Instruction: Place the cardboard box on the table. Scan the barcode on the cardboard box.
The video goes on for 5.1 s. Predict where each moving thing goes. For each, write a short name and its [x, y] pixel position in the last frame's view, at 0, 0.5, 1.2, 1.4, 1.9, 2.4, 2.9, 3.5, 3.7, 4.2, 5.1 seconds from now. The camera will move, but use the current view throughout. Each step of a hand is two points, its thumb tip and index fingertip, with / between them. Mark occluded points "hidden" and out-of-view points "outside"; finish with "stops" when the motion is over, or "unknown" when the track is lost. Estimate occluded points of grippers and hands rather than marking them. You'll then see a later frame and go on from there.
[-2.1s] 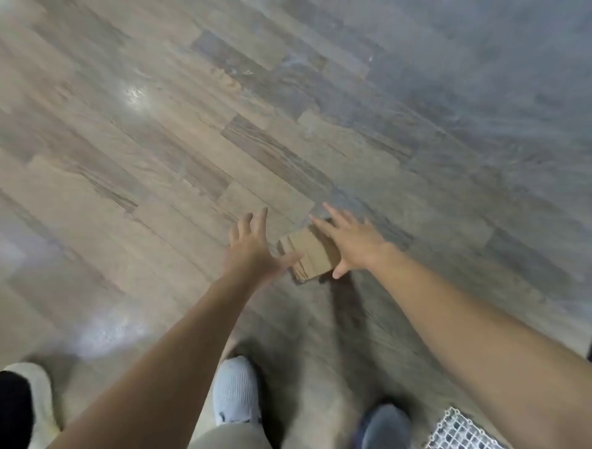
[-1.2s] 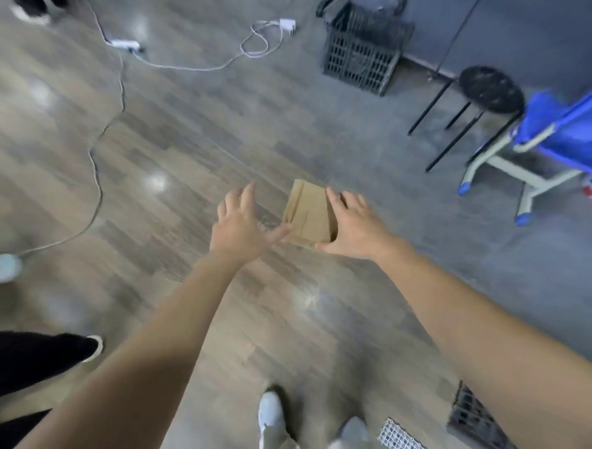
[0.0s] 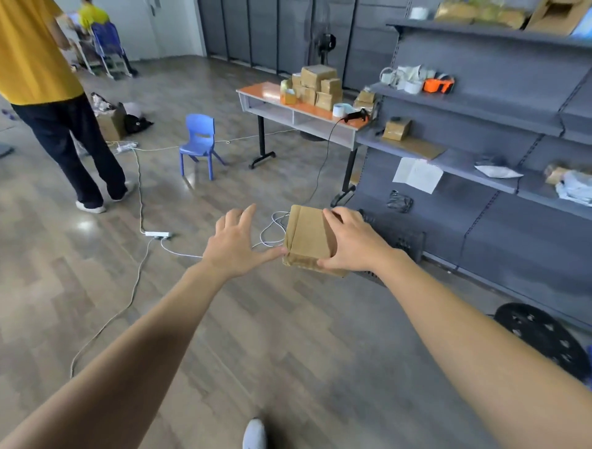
small cardboard box: [313, 239] [297, 154] [292, 103] [283, 95] [274, 76] [288, 80] [304, 91] [314, 96] [316, 98] [320, 98] [325, 100]
left hand: [287, 248]/[254, 204] [279, 149]/[262, 126] [279, 91]/[268, 82] [268, 86]/[261, 79] [259, 73]/[254, 64] [275, 73]/[275, 65] [295, 85]/[299, 79] [305, 97]/[315, 91] [307, 100]/[316, 95] [316, 98]/[320, 97] [324, 98]/[327, 98]
right hand: [313, 264]/[326, 206] [294, 165]/[308, 133] [291, 109]/[299, 91] [281, 100]/[291, 84] [271, 79]/[282, 67] [286, 82]/[296, 73] [300, 93]/[310, 87] [313, 100]/[320, 96] [316, 100]/[321, 99] [338, 98]/[340, 100] [350, 108]/[356, 110]

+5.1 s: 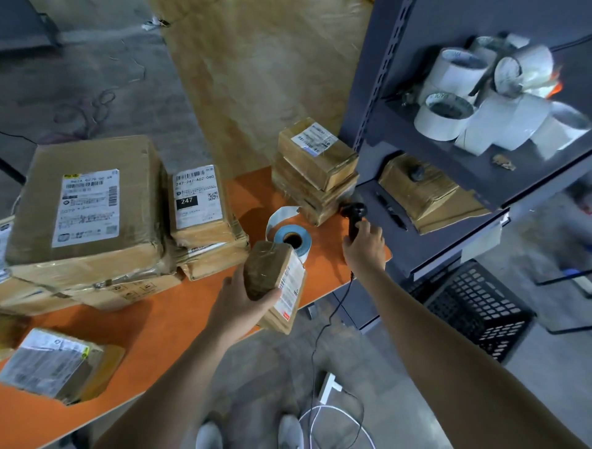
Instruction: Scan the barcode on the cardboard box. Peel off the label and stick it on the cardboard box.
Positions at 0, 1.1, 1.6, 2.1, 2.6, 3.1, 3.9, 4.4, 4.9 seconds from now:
small cardboard box: [275, 285] [39, 409] outside outside outside outside [192, 319] [212, 303] [188, 311]
black barcode scanner: [355, 222] [300, 293] [275, 312] [274, 342] [277, 341] [293, 313] [333, 257] [332, 250] [332, 244]
left hand: [280, 291]/[254, 262] [211, 304]/[209, 289] [194, 322]/[185, 302] [186, 336]/[186, 320] [190, 328]/[190, 316] [200, 311]/[200, 309] [211, 282]/[215, 284] [203, 281]/[208, 286] [202, 280]/[197, 277]
right hand: [347, 236]/[359, 226] [285, 317]/[285, 303] [259, 334]/[262, 331] [265, 372]/[266, 366] [268, 365]/[267, 364] [281, 330]/[285, 333] [322, 256]/[338, 259] [322, 244]/[335, 255] [284, 251]/[292, 236]

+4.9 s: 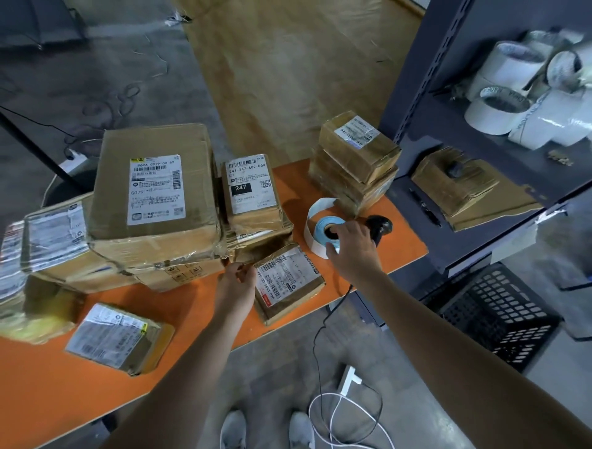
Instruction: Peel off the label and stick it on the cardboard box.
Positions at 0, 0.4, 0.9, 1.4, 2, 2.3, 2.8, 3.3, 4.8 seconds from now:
small cardboard box: [287, 282] [275, 276] [309, 330] stops
blue and white label roll: [327, 234] [328, 232] [340, 239] [320, 269] [320, 267] [322, 268] [323, 269] [325, 287] [330, 259]
left hand: [250, 265]/[242, 263] [273, 280]/[246, 257] [276, 263]/[279, 267] [315, 254]/[312, 258] [330, 273]/[315, 243] [327, 266]/[319, 249] [318, 249]/[299, 234] [320, 268]/[329, 250] [313, 236]/[309, 232]
right hand: [328, 241]/[335, 226] [326, 240]/[322, 223] [356, 246]/[351, 215] [342, 295]/[343, 275] [331, 260]/[333, 242] [337, 252]/[335, 242] [347, 244]/[341, 234] [336, 263]/[328, 247] [329, 268]/[334, 229]

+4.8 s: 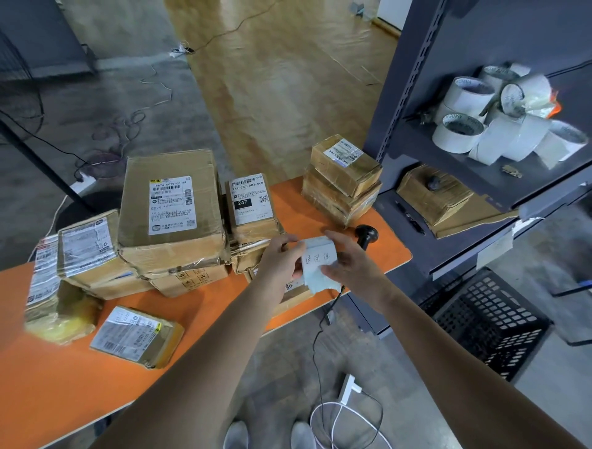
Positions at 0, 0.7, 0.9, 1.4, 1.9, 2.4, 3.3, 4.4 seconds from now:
small cardboard box: [290, 292] [290, 292] [290, 292] [290, 292] [290, 292] [290, 292] [290, 292] [261, 280]
blue and white label roll: [320, 262] [322, 267] [323, 266] [323, 266] [324, 262] [332, 257] [318, 244] [322, 246]
white sticker label: [319, 254] [318, 258] [319, 257] [319, 258] [319, 252] [306, 238] [282, 264] [295, 285]
left hand: [304, 242]/[301, 239] [309, 260]/[305, 251] [312, 254]/[306, 250] [307, 252]/[305, 252] [303, 244]/[301, 245] [290, 238]/[290, 239] [267, 266]/[267, 264] [254, 295]/[267, 284]
right hand: [319, 269]/[322, 236] [322, 270]/[323, 242] [325, 271]/[326, 240] [323, 269]/[327, 239] [324, 261]/[330, 235] [334, 252]/[334, 229] [310, 251]/[307, 235] [297, 271]/[298, 272]

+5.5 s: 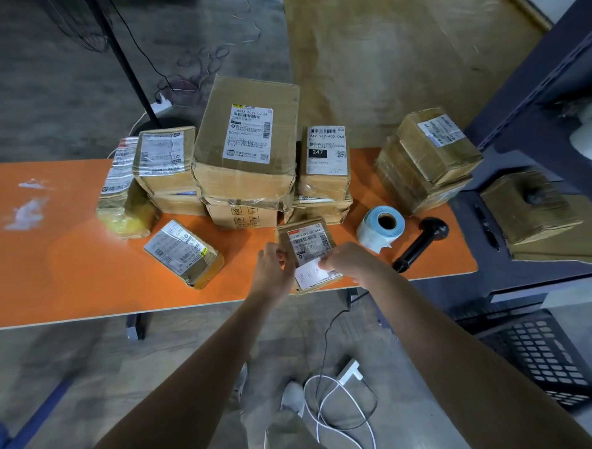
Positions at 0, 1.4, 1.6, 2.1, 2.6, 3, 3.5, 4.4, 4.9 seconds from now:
small cardboard box: [309, 254] [308, 253] [308, 254] [308, 253] [307, 252] [308, 253] [309, 252] [308, 253] [351, 268]
white sticker label: [314, 273] [312, 274] [311, 271] [311, 269] [309, 270] [310, 268] [311, 268] [311, 268] [350, 281]
left hand: [291, 253]/[284, 250] [303, 259]/[283, 256] [296, 258]/[284, 255] [306, 278]/[283, 251] [302, 251]/[285, 253] [293, 258]/[284, 254] [306, 282]/[288, 255] [296, 260]/[285, 253] [339, 258]/[330, 255]
right hand: [323, 263]/[329, 269] [311, 257]/[333, 248] [319, 255]/[333, 251] [309, 274]/[331, 249] [307, 253]/[331, 247] [316, 252]/[332, 248] [316, 274]/[332, 247] [324, 263]/[336, 244] [376, 261]/[384, 264]

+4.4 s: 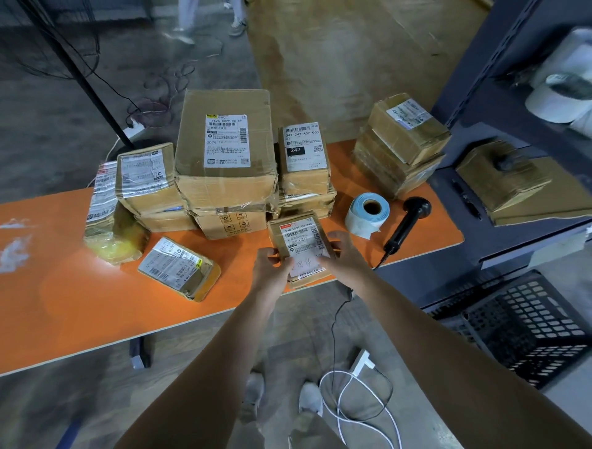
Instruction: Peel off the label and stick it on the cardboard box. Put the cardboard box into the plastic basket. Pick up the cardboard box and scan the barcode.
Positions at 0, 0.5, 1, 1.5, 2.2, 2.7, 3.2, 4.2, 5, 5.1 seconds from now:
small cardboard box: [302, 248] [344, 254] [487, 353] outside outside outside [502, 330] [483, 333] stops
white sticker label: [306, 262] [345, 267] [473, 359] outside outside outside [491, 337] hidden hidden hidden
left hand: [291, 257]/[279, 252] [331, 247]/[323, 246] [454, 321]/[446, 317] outside outside outside [490, 322]/[486, 322] [559, 322]/[544, 305] outside outside
right hand: [318, 255]/[327, 236] [366, 244]/[375, 246] [537, 358]/[525, 360] outside outside outside [511, 334]/[503, 337] [568, 322]/[568, 322] outside outside

